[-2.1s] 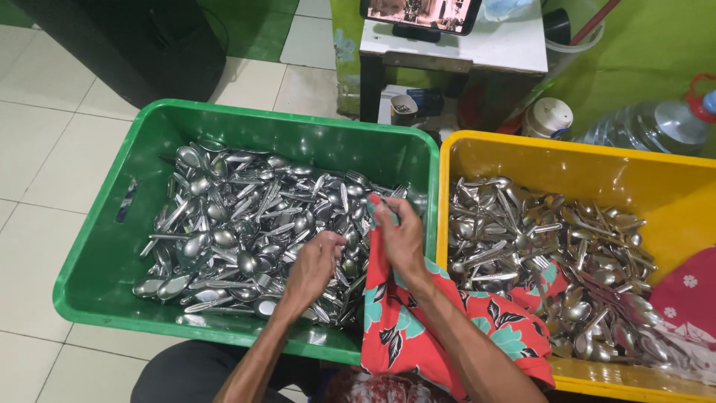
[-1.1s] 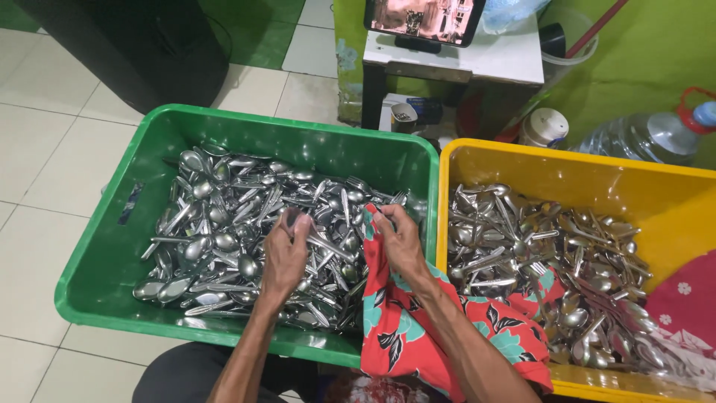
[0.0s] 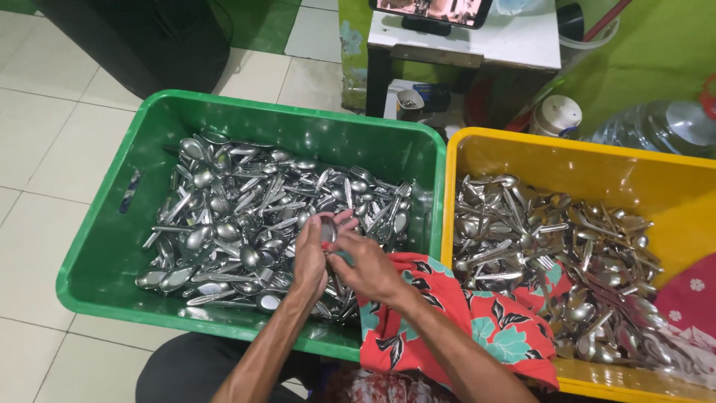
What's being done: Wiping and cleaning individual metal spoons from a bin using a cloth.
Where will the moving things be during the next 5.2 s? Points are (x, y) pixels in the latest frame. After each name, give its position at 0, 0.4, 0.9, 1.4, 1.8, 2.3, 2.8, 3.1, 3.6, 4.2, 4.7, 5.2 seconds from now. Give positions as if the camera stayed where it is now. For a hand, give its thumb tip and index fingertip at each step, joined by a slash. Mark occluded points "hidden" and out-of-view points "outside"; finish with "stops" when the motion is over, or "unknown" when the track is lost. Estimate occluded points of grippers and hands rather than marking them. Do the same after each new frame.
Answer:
metal spoon: (328, 235) (334, 234) (350, 228) (303, 234) (343, 237) (292, 239) hidden hidden hidden hidden hidden hidden
metal spoon: hidden hidden hidden hidden hidden hidden hidden hidden (338, 179) (330, 226) (341, 230) (345, 228)
left hand: (313, 217)/(332, 212) (323, 218)/(349, 214) (345, 227)/(360, 250) (280, 204)/(305, 196) (335, 210)/(359, 214) (258, 195)/(283, 201) (390, 174)/(396, 164) (350, 202)/(351, 201) (330, 194)/(332, 195) (317, 241)/(324, 248) (330, 249)/(339, 258) (331, 242)/(342, 252)
right hand: (332, 258)/(330, 255) (341, 242)/(336, 238) (360, 224)/(357, 220) (319, 269)/(319, 260) (343, 233)/(339, 229) (332, 273)/(331, 279) (345, 293)/(348, 286) (344, 297)/(340, 285) (344, 290)/(336, 282) (371, 214)/(365, 207) (357, 218)/(355, 220) (367, 213)/(367, 212)

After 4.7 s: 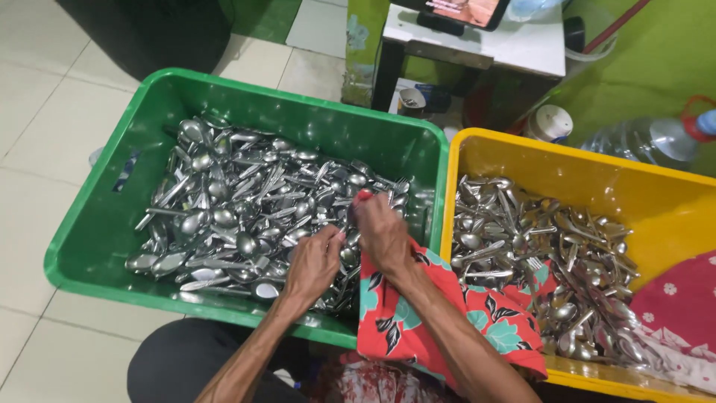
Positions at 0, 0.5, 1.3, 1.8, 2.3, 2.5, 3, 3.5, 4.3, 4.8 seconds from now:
red floral cloth: (442, 319) (442, 321) (441, 319) (435, 313) (424, 311) (418, 306) (424, 312) (424, 311) (422, 317) (433, 321)
metal spoon: (348, 221) (352, 219) (351, 220) (352, 220) (342, 202) (349, 202) (363, 201) (362, 226) (444, 184) hidden
left hand: (337, 238)/(344, 247) (339, 231)/(349, 241) (339, 237)/(340, 244) (336, 237)/(334, 237) (330, 226)/(338, 233) (339, 228)/(347, 232) (333, 214)/(343, 228) (358, 232)/(357, 253) (355, 250)/(361, 271) (330, 237)/(336, 240)
right hand: (363, 209)/(362, 211) (373, 205)/(373, 204) (366, 210)/(359, 206) (386, 201)/(379, 203) (380, 209)/(380, 219) (371, 200)/(367, 202) (365, 217)/(370, 204) (364, 225)/(370, 218) (486, 164)/(472, 174) (383, 229)/(364, 214)

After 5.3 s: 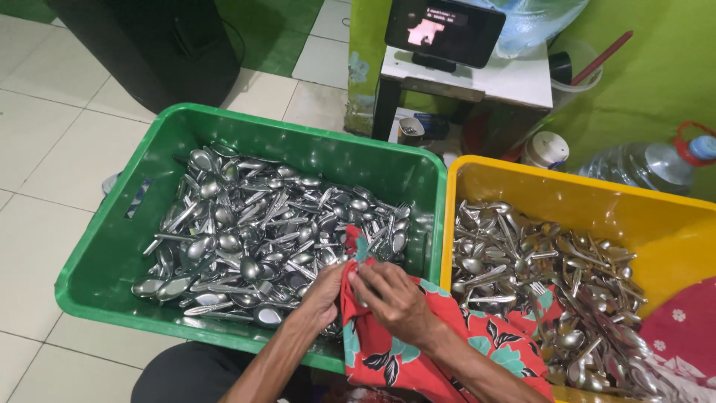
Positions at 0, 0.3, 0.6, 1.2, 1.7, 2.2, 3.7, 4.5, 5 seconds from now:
metal spoon: hidden hidden (351, 297) (338, 283) (350, 231) hidden hidden (342, 280) (339, 251)
left hand: (357, 263)/(364, 267) (362, 270)/(367, 275) (346, 248)/(353, 263) (338, 244)/(341, 262) (352, 247)/(346, 260) (350, 267)/(351, 261) (287, 212)/(291, 196) (336, 229)/(356, 219) (336, 226)/(346, 206)
right hand: (361, 289)/(353, 272) (370, 316)/(356, 298) (361, 357)/(356, 345) (362, 267)/(383, 227) (396, 231)/(386, 230) (356, 258)/(345, 246) (342, 281)/(338, 287) (384, 222)/(379, 221) (358, 245)/(348, 235)

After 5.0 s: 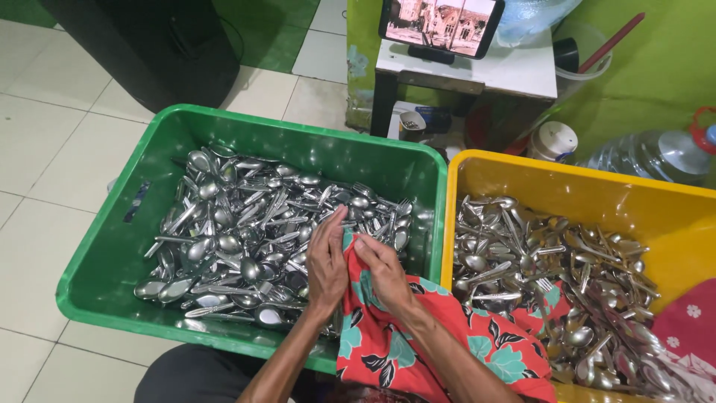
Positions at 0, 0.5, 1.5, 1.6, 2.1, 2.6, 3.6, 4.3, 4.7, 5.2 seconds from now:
red floral cloth: (434, 338) (436, 341) (434, 339) (436, 340) (439, 336) (447, 340) (417, 326) (423, 330) (421, 332) (440, 336)
metal spoon: (340, 252) (331, 233) (336, 229) (353, 233) (345, 254) (467, 268) (495, 267) stops
left hand: (335, 227)/(345, 206) (332, 229)/(344, 217) (328, 232)/(347, 251) (340, 256)/(358, 257) (336, 265)/(344, 256) (474, 284)/(469, 237) (326, 249)/(335, 217) (325, 227)/(321, 223) (357, 249)/(362, 251) (362, 315)/(387, 334)
right hand: (359, 246)/(349, 235) (340, 257)/(333, 253) (359, 243)/(355, 228) (354, 245)/(350, 236) (369, 227)/(372, 225) (352, 263)/(356, 254) (378, 239)/(372, 241) (374, 242)/(371, 234) (363, 260)/(367, 235) (399, 218)/(395, 232)

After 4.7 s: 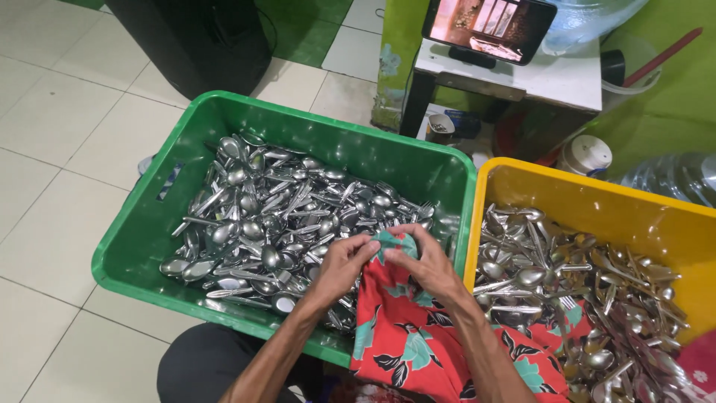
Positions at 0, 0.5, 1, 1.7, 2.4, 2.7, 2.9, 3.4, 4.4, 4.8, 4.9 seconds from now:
red floral cloth: (436, 336) (455, 342) (451, 347) (464, 335) (461, 345) (460, 345) (457, 343) (458, 343) (461, 346) stops
metal spoon: hidden hidden hidden hidden (334, 197) (367, 228) (368, 232) (361, 232) (390, 208) (350, 219) (341, 204)
left hand: (377, 248)/(382, 250) (387, 311)/(409, 332) (535, 400)/(555, 366) (322, 177)/(323, 170) (333, 202)/(325, 203) (360, 218)/(353, 221) (366, 217)/(359, 221) (355, 207)/(348, 213) (394, 253)/(388, 257) (353, 221)/(372, 223) (344, 217)/(362, 220)
right hand: (384, 259)/(388, 234) (421, 220)/(416, 233) (439, 206)/(421, 230) (413, 223)/(414, 218) (409, 223)/(406, 212) (388, 235)/(382, 232) (388, 243)/(375, 233) (371, 259)/(369, 259) (395, 240)/(388, 246) (375, 261)/(372, 272) (385, 254)/(378, 263)

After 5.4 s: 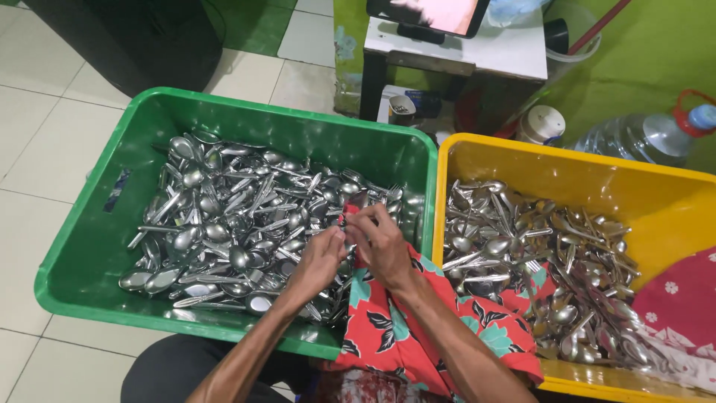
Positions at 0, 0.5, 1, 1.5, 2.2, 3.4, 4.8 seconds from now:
metal spoon: (345, 222) (352, 225) (350, 224) (351, 227) (348, 220) (351, 283) (308, 191)
left hand: (334, 232)/(349, 244) (333, 238)/(350, 249) (340, 242)/(351, 248) (337, 243)/(347, 246) (337, 242)/(348, 244) (352, 215)/(365, 217) (306, 207)/(324, 208)
right hand: (351, 221)/(351, 218) (368, 208)/(368, 212) (362, 210)/(363, 213) (379, 199)/(377, 197) (377, 208)/(376, 201) (345, 242)/(356, 263) (362, 234)/(352, 230)

